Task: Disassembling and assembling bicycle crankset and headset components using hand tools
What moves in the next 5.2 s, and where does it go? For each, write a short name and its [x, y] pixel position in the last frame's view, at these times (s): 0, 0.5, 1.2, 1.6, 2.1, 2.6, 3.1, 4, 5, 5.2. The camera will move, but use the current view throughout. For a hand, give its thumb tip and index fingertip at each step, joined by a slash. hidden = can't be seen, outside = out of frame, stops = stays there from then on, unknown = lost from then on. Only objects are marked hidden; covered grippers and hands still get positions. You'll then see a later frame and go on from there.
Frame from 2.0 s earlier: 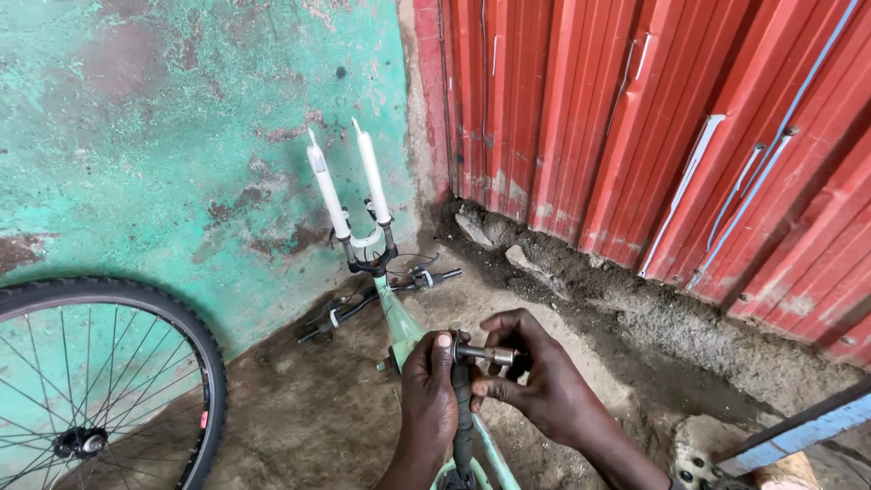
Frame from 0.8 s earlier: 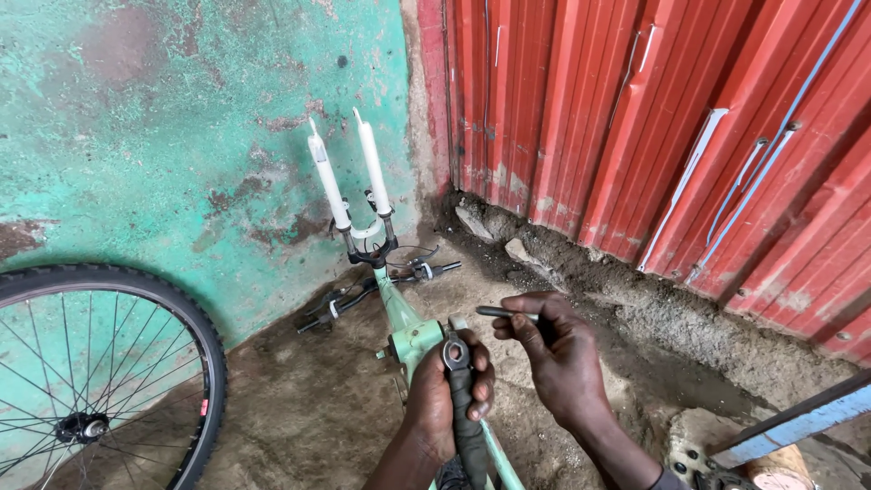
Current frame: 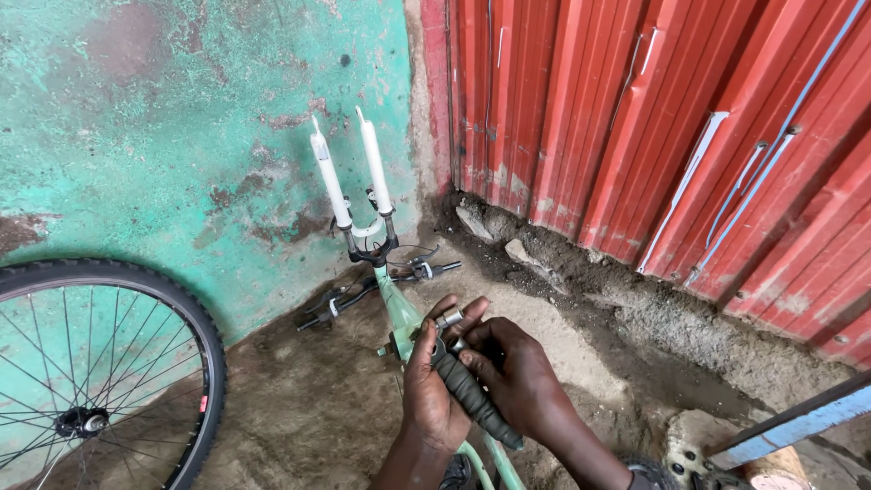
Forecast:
wrench with black wrapped handle: [470, 392] [357, 385] [347, 418] [351, 415] [353, 414] [354, 413] [346, 419] [348, 422] stops
long steel socket tool: [449, 318] [323, 317] [362, 339] [362, 336] [364, 337] [365, 336] [366, 339] [375, 340] stops
left hand: [428, 324]/[452, 300] [346, 310]/[364, 305] [382, 351]/[380, 352] [380, 348]/[378, 350] [382, 347]/[380, 356] [383, 346]/[382, 353] [384, 347]/[381, 352] [387, 347]/[386, 358] [386, 348]/[388, 350] [386, 348]/[389, 350]
right hand: [473, 367]/[467, 351] [489, 330]/[483, 316] [477, 331]/[467, 320] [473, 335]/[468, 318] [474, 327]/[468, 323] [474, 334]/[470, 316] [478, 326]/[469, 321] [476, 328]/[468, 319] [480, 297]/[485, 341] [476, 304]/[471, 342]

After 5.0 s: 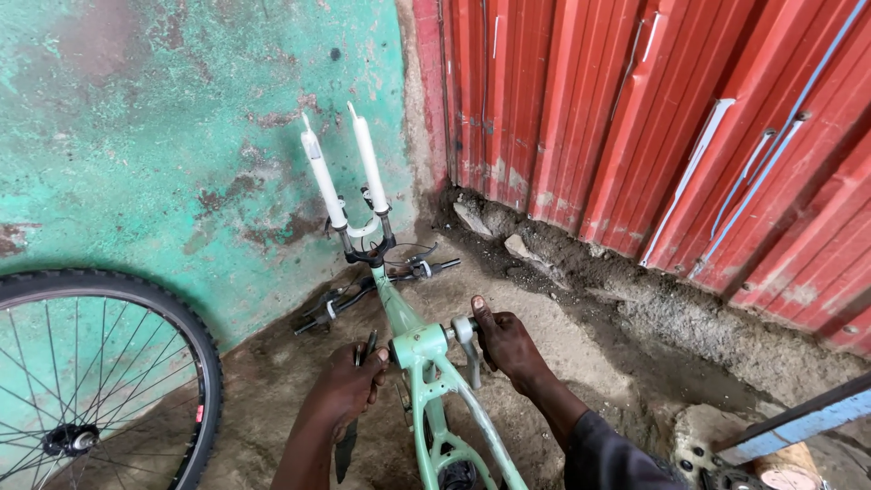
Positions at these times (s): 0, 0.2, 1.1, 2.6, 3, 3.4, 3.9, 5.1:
mint green bicycle frame with white fork: [419, 344] [419, 344] [419, 344] [407, 319] [398, 335] [345, 361] [329, 366] [353, 353]
wrench with black wrapped handle: [347, 433] [346, 434] [345, 437] outside [337, 489] [311, 447] [330, 453] hidden
short steel bolt-like bit: hidden hidden [477, 324] hidden hidden hidden [445, 392] [426, 345]
silver crank arm: [470, 350] [470, 350] [470, 350] [470, 350] [470, 350] [470, 350] [470, 350] [416, 399]
left hand: [381, 354]/[383, 356] [381, 354]/[384, 356] [381, 356]/[384, 359] [413, 421]/[400, 452] [410, 426]/[412, 438] [338, 439]/outside [346, 423]/[357, 475] [425, 428]/[434, 469]
right hand: [477, 300]/[483, 346] [473, 308]/[469, 347] [477, 338]/[467, 326] [490, 468]/[510, 479] [490, 486]/outside outside [447, 392]/[449, 398] [426, 353]/[420, 336]

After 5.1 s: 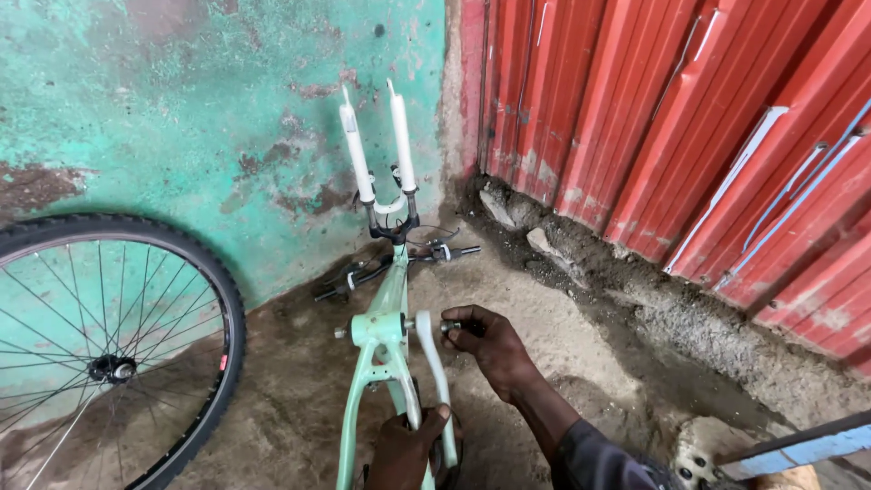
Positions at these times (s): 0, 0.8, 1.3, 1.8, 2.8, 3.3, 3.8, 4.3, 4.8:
mint green bicycle frame with white fork: [377, 329] [386, 341] stops
left hand: [443, 407]/[449, 447] [465, 426]/[457, 439] [468, 429]/[470, 448] [471, 427]/[471, 452] [467, 430]/[468, 452] [466, 430]/[468, 454] [466, 427]/[470, 452] [467, 428]/[468, 458] [469, 429]/[464, 451]
right hand: [450, 335]/[444, 317] [445, 347]/[439, 325] [445, 340]/[445, 336] [447, 334]/[441, 325] [441, 323]/[442, 346] [447, 322]/[441, 339] [444, 332]/[443, 333] [447, 344]/[444, 326] [446, 320]/[444, 349]

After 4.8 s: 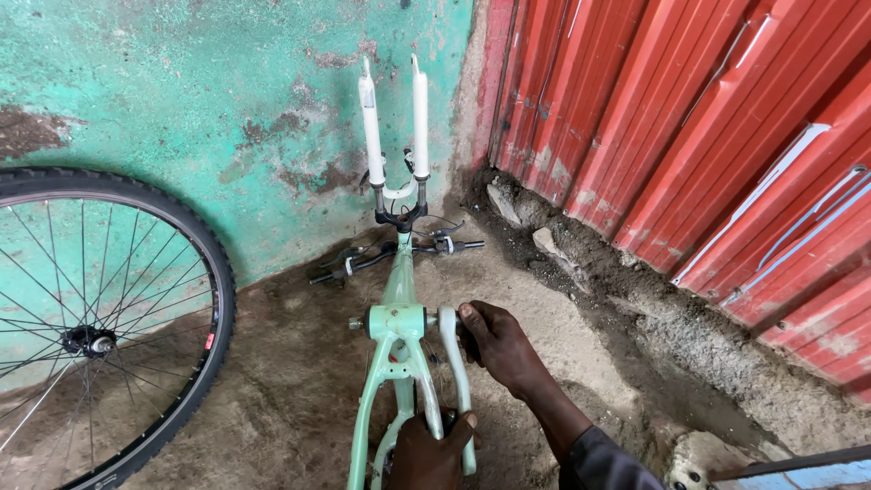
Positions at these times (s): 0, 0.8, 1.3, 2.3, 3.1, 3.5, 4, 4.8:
wrench with black wrapped handle: hidden hidden hidden [402, 407] [446, 464] [470, 408] [457, 403] [485, 448]
long steel socket tool: hidden hidden hidden hidden [400, 381] [405, 339] [444, 363] [481, 372]
short steel bolt-like bit: [464, 316] [464, 314] [475, 308] [473, 366] [457, 372] [448, 375] hidden hidden
silver crank arm: [459, 372] [459, 373] [458, 374] [441, 351] stops
left hand: [470, 421]/[462, 442] [472, 420]/[458, 450] [469, 423]/[472, 444] [403, 422]/[398, 405] [395, 369]/[417, 361] [399, 354]/[422, 325] [424, 384]/[422, 367] [474, 404]/[460, 385]
right hand: [463, 307]/[456, 338] [463, 323]/[462, 312] [472, 318]/[469, 311] [472, 380]/[469, 366] [447, 419]/[446, 406] [457, 408]/[447, 391] [444, 411]/[433, 411] [487, 388]/[458, 411]

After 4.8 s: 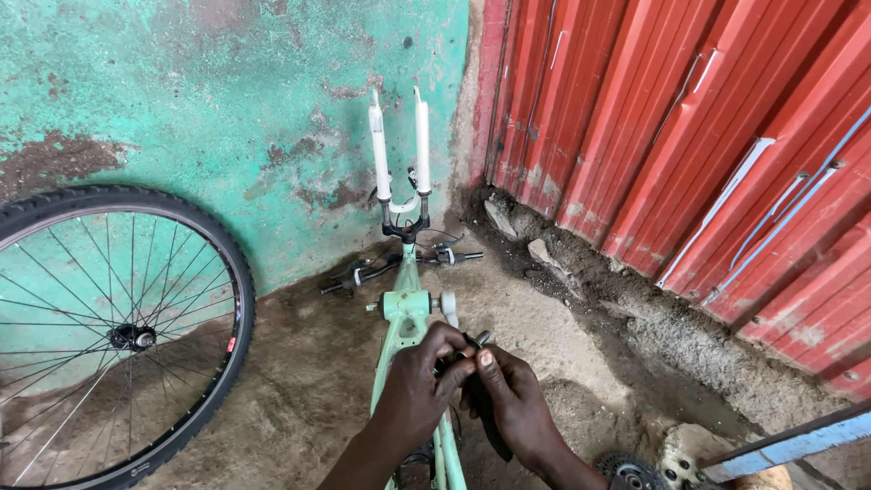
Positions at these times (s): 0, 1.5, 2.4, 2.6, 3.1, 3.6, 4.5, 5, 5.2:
wrench with black wrapped handle: [483, 406] [484, 359] [480, 362] [472, 363] [472, 361] [473, 332] [470, 350] stops
long steel socket tool: [478, 342] [476, 309] stops
silver crank arm: [449, 310] [461, 358] [459, 355] [458, 356] [461, 358] stops
left hand: [473, 368]/[461, 353] [439, 362]/[452, 358] [408, 367]/[475, 384] [409, 366]/[474, 386] [411, 364]/[473, 386] [413, 365]/[470, 391] [443, 364]/[471, 411] [457, 371]/[482, 414] [458, 373]/[485, 422]
right hand: [483, 355]/[460, 379] [483, 320]/[468, 326] [474, 316]/[462, 333] [472, 320]/[460, 337] [470, 322]/[466, 322] [473, 324]/[469, 330] [476, 320]/[458, 328] [491, 321]/[470, 361] [487, 320]/[476, 365]

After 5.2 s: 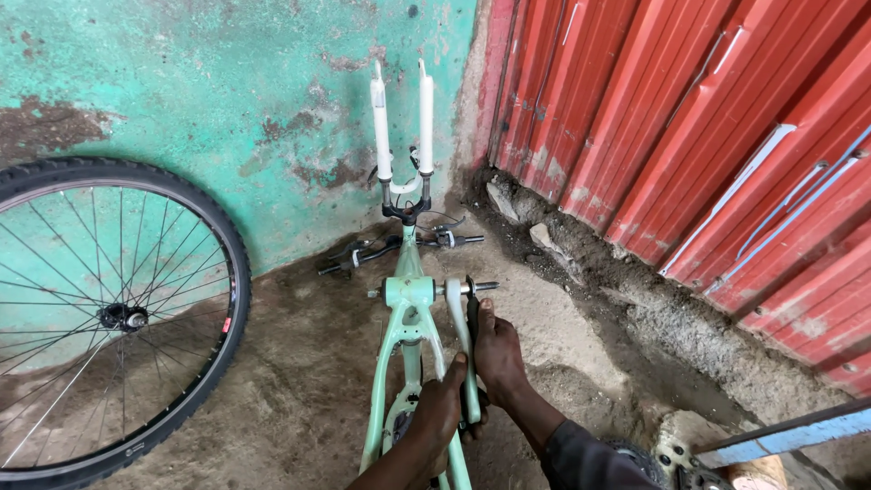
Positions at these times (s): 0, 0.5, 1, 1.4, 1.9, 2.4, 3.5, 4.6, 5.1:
mint green bicycle frame with white fork: [410, 291] [412, 289] [426, 352] [411, 299] [410, 311] [413, 313] [357, 274] hidden hidden
wrench with black wrapped handle: [472, 329] [477, 325] [468, 303] [463, 289] [484, 360] [509, 353] [419, 400] hidden hidden
long steel socket tool: [478, 286] [482, 285] hidden hidden hidden hidden hidden [416, 298] [420, 300]
silver crank arm: [465, 344] [467, 343] [484, 391] [472, 345] [394, 309] stops
left hand: [455, 355]/[482, 405] [458, 355]/[477, 406] [455, 352]/[480, 393] [484, 374]/[487, 398] [430, 369]/[451, 427] [409, 375]/[396, 378] [322, 399]/[319, 393] unknown
right hand: [487, 302]/[475, 347] [494, 308]/[481, 349] [476, 303]/[464, 318] [474, 292]/[453, 305] [481, 331]/[462, 351] [499, 329]/[490, 338] [378, 409]/[373, 420] [447, 330]/[451, 342] [430, 312]/[429, 307]

